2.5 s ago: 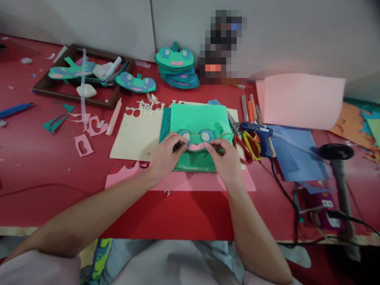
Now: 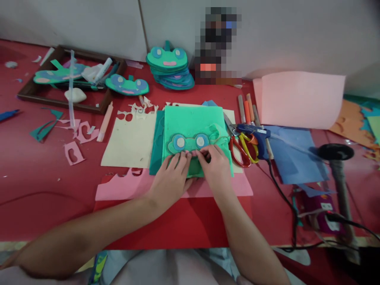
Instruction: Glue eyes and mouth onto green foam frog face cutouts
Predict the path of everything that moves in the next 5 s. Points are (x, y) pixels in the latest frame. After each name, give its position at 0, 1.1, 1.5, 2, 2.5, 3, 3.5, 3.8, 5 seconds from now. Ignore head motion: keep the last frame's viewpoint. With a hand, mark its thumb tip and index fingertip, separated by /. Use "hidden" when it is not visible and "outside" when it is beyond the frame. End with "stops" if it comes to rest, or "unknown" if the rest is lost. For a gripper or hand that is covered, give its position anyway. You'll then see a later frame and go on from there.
green foam frog face: (191, 146) (191, 146) (188, 147) (194, 119) (201, 109) (199, 108) (200, 109) (201, 109) (198, 108)
left hand: (192, 176)/(191, 155) (196, 168)/(188, 158) (178, 140)/(173, 134) (182, 116)/(179, 114) (195, 119)/(192, 119) (195, 118)/(195, 122) (197, 119)/(196, 126) (198, 119)/(197, 122) (198, 120)/(195, 129)
right hand: (199, 151)/(200, 155) (194, 150)/(197, 152) (192, 149)/(197, 151) (245, 114)/(223, 123) (215, 112)/(211, 124) (212, 114)/(206, 127) (204, 115)/(203, 127) (205, 115)/(203, 126) (206, 116)/(203, 123)

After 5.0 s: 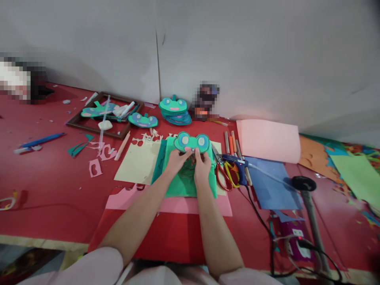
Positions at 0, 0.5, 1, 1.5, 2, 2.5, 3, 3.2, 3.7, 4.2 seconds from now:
right hand: (197, 149)/(196, 153) (196, 149)/(195, 154) (196, 150)/(196, 155) (196, 150)/(195, 154) (217, 152)/(212, 153) (227, 162)/(227, 156) (226, 159)/(225, 156) (227, 160)/(224, 157) (231, 158)/(228, 158) (240, 156)/(238, 157)

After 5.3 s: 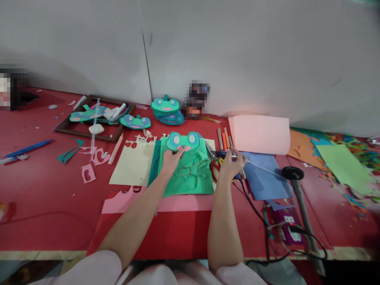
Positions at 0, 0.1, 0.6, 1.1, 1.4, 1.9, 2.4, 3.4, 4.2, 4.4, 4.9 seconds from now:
green foam frog face: (183, 142) (183, 142) (183, 142) (184, 142) (186, 143) (188, 145) (191, 146) (188, 145) (187, 146) (187, 145) (187, 143)
left hand: (184, 147)/(183, 153) (184, 147)/(183, 153) (183, 147)/(183, 153) (184, 147)/(183, 153) (183, 147)/(185, 151) (185, 149)/(186, 153) (190, 151)/(190, 148) (186, 149)/(187, 147) (185, 149)/(187, 151) stops
right hand: (232, 151)/(232, 148) (232, 150)/(227, 148) (230, 150)/(228, 148) (194, 147)/(191, 153) (191, 149)/(190, 154) (191, 149)/(190, 154) (194, 148)/(191, 150) (191, 149)/(191, 157) stops

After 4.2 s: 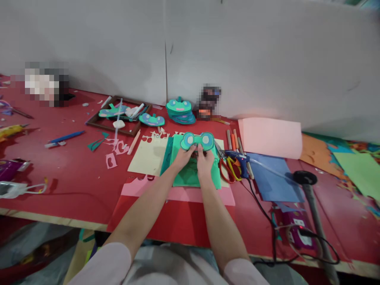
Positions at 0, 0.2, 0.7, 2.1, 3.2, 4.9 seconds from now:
green foam frog face: (198, 142) (197, 140) (198, 136) (209, 152) (175, 141) (186, 121)
left hand: (196, 145)/(197, 147) (195, 142)/(196, 146) (197, 141)/(197, 147) (177, 144)/(178, 147) (166, 143)/(167, 143) (182, 150)/(182, 162)
right hand: (200, 145)/(197, 151) (202, 144)/(200, 152) (201, 144)/(200, 151) (213, 152)/(209, 154) (225, 156)/(219, 153) (196, 121)/(197, 119)

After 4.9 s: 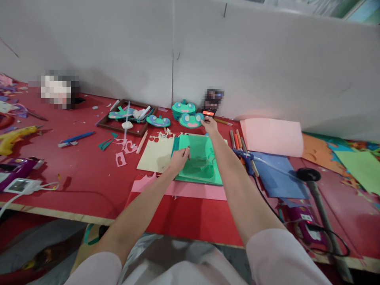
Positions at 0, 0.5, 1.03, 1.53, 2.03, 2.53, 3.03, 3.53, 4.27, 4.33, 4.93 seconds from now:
stack of green foam sheets: (197, 159) (197, 159) (197, 159) (197, 159) (197, 159) (197, 159) (197, 158) (220, 149) (199, 157) stops
left hand: (189, 147)/(189, 160) (187, 146)/(188, 158) (183, 146)/(184, 143) (191, 153)/(184, 140) (182, 147)/(177, 138) (170, 143)/(171, 141) (168, 142)/(174, 145) (169, 139)/(177, 140) (179, 145)/(181, 145) (183, 150)/(182, 145) (184, 153)/(183, 143)
right hand: (201, 121)/(201, 120) (205, 127)/(207, 127) (207, 130)/(212, 130) (210, 130)/(213, 131) (212, 127)/(212, 127) (199, 155)/(198, 151) (187, 184)/(191, 163) (219, 166)/(221, 161) (191, 179)/(193, 164) (191, 179)/(193, 166) unknown

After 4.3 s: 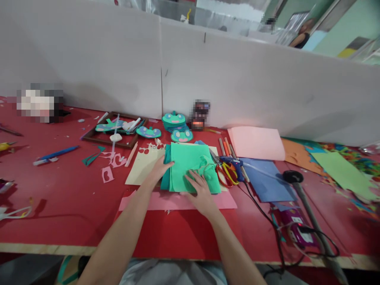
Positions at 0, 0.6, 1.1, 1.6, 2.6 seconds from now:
left hand: (175, 160)/(174, 156) (177, 164)/(175, 154) (177, 163)/(177, 154) (175, 160)/(171, 149) (191, 145)/(191, 144)

